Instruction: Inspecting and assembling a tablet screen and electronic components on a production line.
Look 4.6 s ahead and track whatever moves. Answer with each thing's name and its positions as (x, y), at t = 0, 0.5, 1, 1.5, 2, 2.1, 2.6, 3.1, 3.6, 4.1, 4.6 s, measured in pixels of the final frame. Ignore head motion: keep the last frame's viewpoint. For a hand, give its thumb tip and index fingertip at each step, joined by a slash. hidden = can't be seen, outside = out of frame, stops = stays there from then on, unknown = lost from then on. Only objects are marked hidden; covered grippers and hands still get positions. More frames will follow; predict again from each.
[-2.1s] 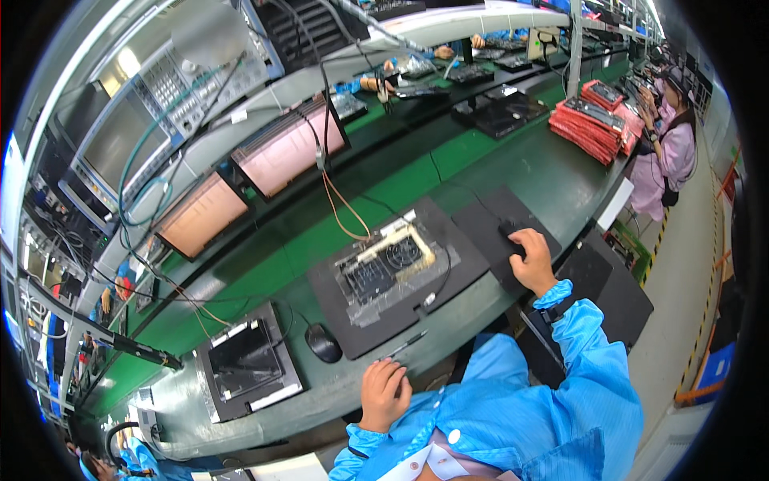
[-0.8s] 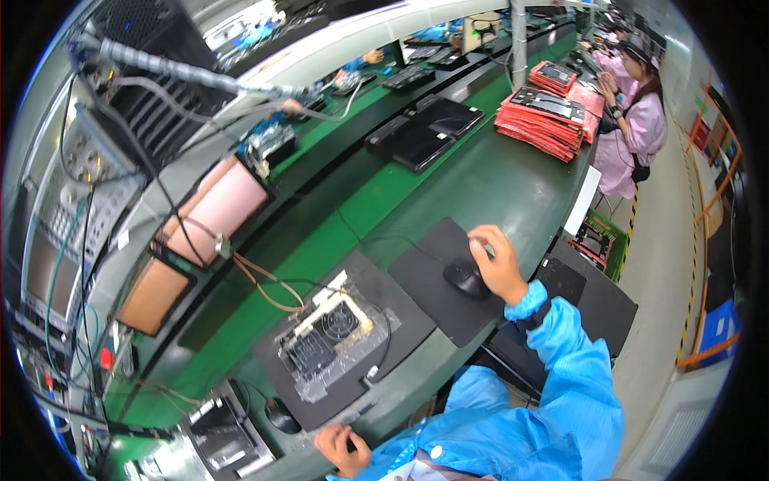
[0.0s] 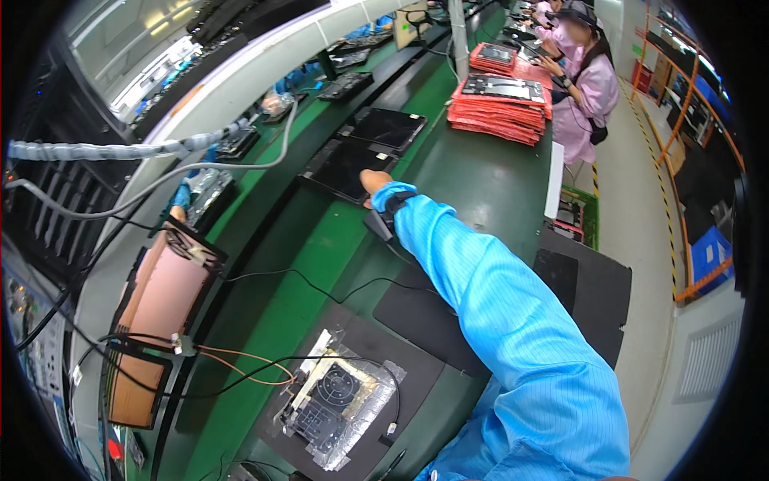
black tablet in protective film: (351, 168) (361, 164) (390, 175) (528, 222) (522, 216) (531, 205) (373, 430) outside outside outside outside
black tablet in protective film: (384, 126) (411, 126) (406, 130) (470, 170) stops
notched black foam tray: (367, 148) (385, 148) (397, 155) (504, 200) (510, 211) stops
black USB cable with white plug: (392, 428) (392, 428) (392, 428) (392, 428) (392, 428) (392, 428) (402, 422) (412, 416) outside outside (394, 472)
left hand: (382, 473)/(378, 470) (386, 479)/(382, 476) (382, 479)/(380, 476) (378, 479)/(376, 477) (396, 475)/(393, 473) (404, 476)/(401, 475) (457, 471)/(413, 438) outside unknown
right hand: (378, 172)/(382, 176) (363, 176)/(378, 184) (429, 175)/(428, 179) (566, 191)/(562, 198) (561, 182)/(561, 186) (562, 161)/(560, 162) (470, 345)/(464, 342) (420, 410)/(409, 409) outside outside (410, 460)/(395, 459)

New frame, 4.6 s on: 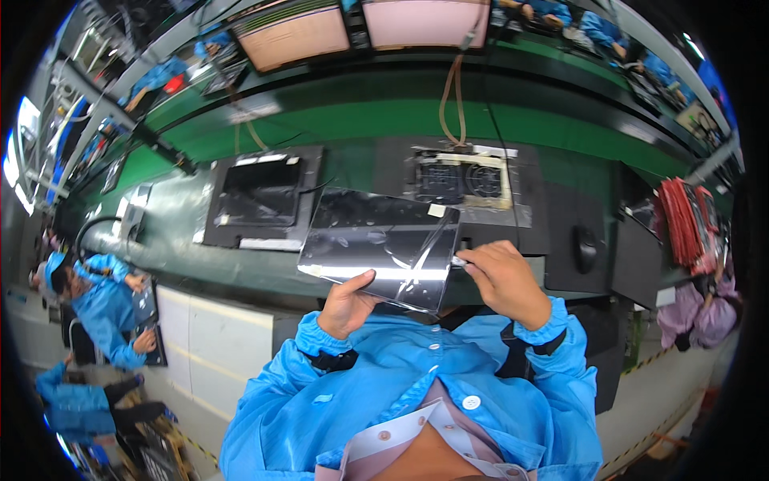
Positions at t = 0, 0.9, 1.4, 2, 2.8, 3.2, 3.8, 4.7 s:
black tablet in protective film: (380, 248) (478, 194) stops
notched black foam sheet: (612, 364) (612, 364) (612, 364) (612, 364) hidden hidden (574, 385) (574, 385)
black USB cable with white plug: (459, 261) (540, 197) stops
left hand: (370, 271)/(384, 258) (438, 239)/(430, 188) (427, 229)/(422, 189) (415, 219)/(413, 179) (438, 266)/(439, 241) (405, 274)/(409, 264) (393, 278)/(401, 269) (394, 279)/(401, 271)
right hand: (472, 269)/(470, 254) (530, 213)/(531, 203) (512, 238)/(526, 213) (591, 356)/(595, 358) (614, 211)/(633, 198) (625, 231)/(638, 213) (583, 405)/(584, 420) (576, 401)/(571, 423)

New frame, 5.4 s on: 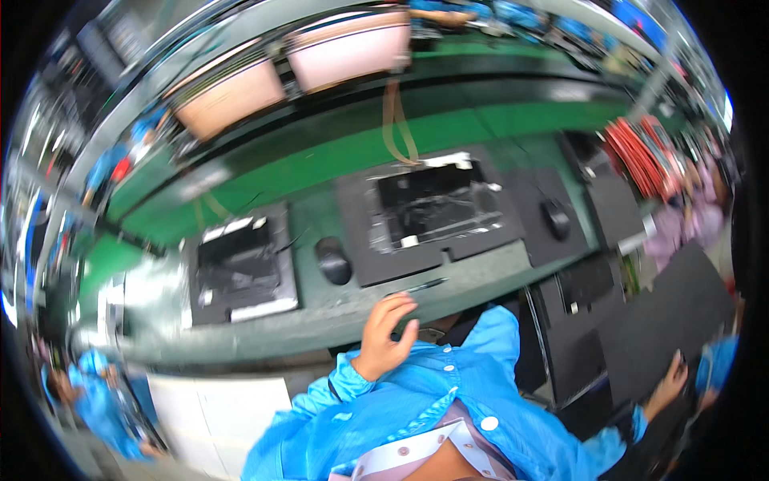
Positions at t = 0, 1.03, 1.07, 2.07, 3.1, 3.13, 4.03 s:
black tablet in protective film: (238, 262) (238, 262) (238, 262) (227, 322) (332, 337) (332, 339) (258, 447)
notched black foam sheet: (664, 322) (261, 433) (262, 432) (251, 428) stops
black and clear pen: (423, 286) hidden hidden hidden (403, 320) (401, 320) (391, 318)
left hand: (414, 323)/(413, 306) (280, 438)/(283, 427) (281, 440)/(287, 428) (227, 349)/(228, 332) (351, 338)/(395, 320) (352, 340)/(396, 322) (242, 458)/(243, 454)
right hand: (678, 356)/(679, 352) (295, 263)/(288, 244) (294, 258)/(288, 242) (336, 293)/(326, 269) (361, 323)/(356, 314) (359, 323)/(354, 314) (357, 328)/(348, 324)

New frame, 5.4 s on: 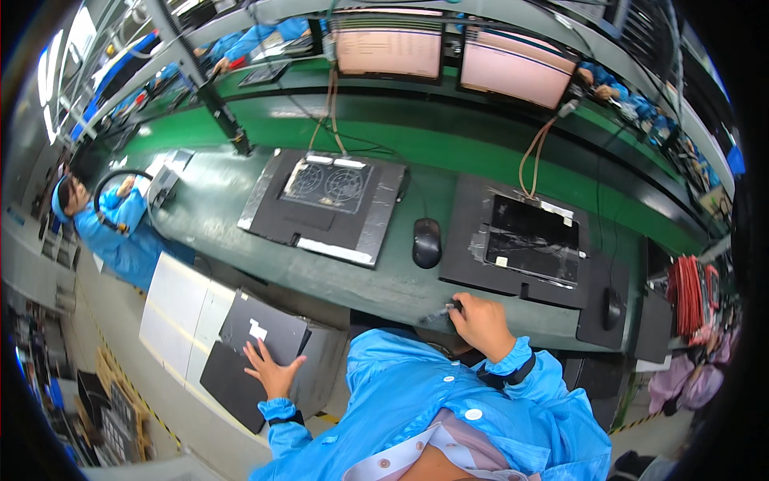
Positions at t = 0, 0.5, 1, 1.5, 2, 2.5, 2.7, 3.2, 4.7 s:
black tablet in protective film: (656, 265) (656, 265) (656, 265) (656, 265) (656, 265) (654, 271) (654, 270) (679, 260) (319, 285)
black tablet in protective film: (263, 331) (257, 325) (251, 323) (246, 317) stops
left hand: (300, 358)/(256, 340) (286, 357)/(249, 339) (281, 351)/(244, 339) (270, 346)/(239, 337) (378, 288)/(373, 272) (444, 288)/(442, 270) (450, 292)/(442, 266) (490, 280)/(495, 268) (291, 306)/(304, 283)
right hand: (450, 312)/(456, 297) (444, 297)/(455, 274) (400, 250)/(414, 222) (405, 251)/(418, 226) (610, 297)/(625, 289) (630, 279)/(646, 277) (633, 276)/(643, 273) (671, 295)/(679, 288) (410, 207)/(403, 200)

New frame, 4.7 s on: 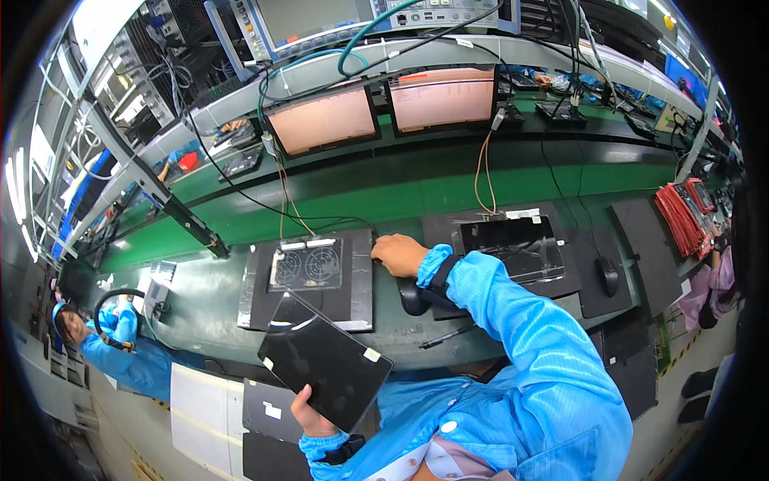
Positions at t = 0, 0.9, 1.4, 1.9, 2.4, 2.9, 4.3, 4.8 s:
black tablet in protective film: (324, 360) (302, 338) (365, 388) (372, 389) (371, 389) (371, 376) (308, 277) (313, 271)
black USB cable with black plug: (376, 256) (367, 298) (379, 348) (388, 351) (389, 340) (390, 329) (360, 272) hidden
left hand: (306, 384)/(311, 361) (302, 364)/(301, 345) (347, 422)/(352, 408) (350, 423)/(355, 408) (345, 419)/(352, 394) (348, 405)/(354, 392) (299, 316)/(272, 288) (280, 301)/(261, 275)
right hand: (385, 260)/(376, 256) (378, 304)/(367, 295) (406, 339)/(385, 343) (412, 341)/(394, 345) (404, 352)/(398, 351) (401, 340)/(400, 326) (347, 315)/(350, 286) (360, 340)/(358, 320)

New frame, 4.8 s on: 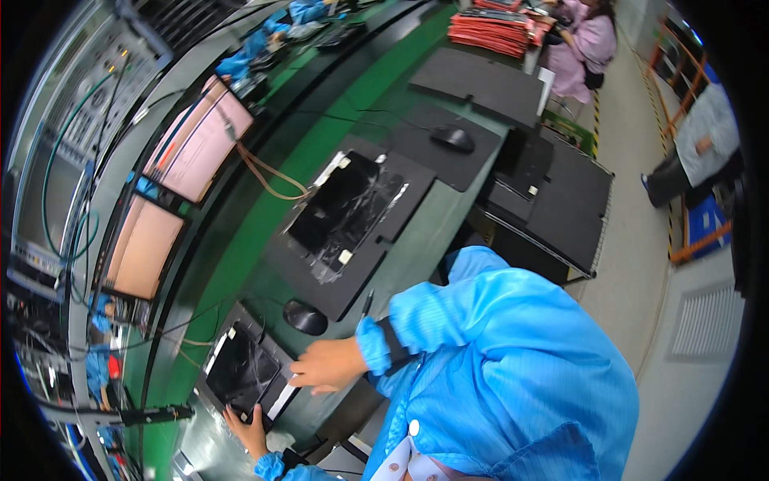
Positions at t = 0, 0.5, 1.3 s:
left hand: (256, 409)/(227, 404) (393, 325)/(393, 322) (501, 237)/(498, 232)
right hand: (319, 389)/(300, 377) (522, 231)/(524, 226) (545, 190)/(546, 193)

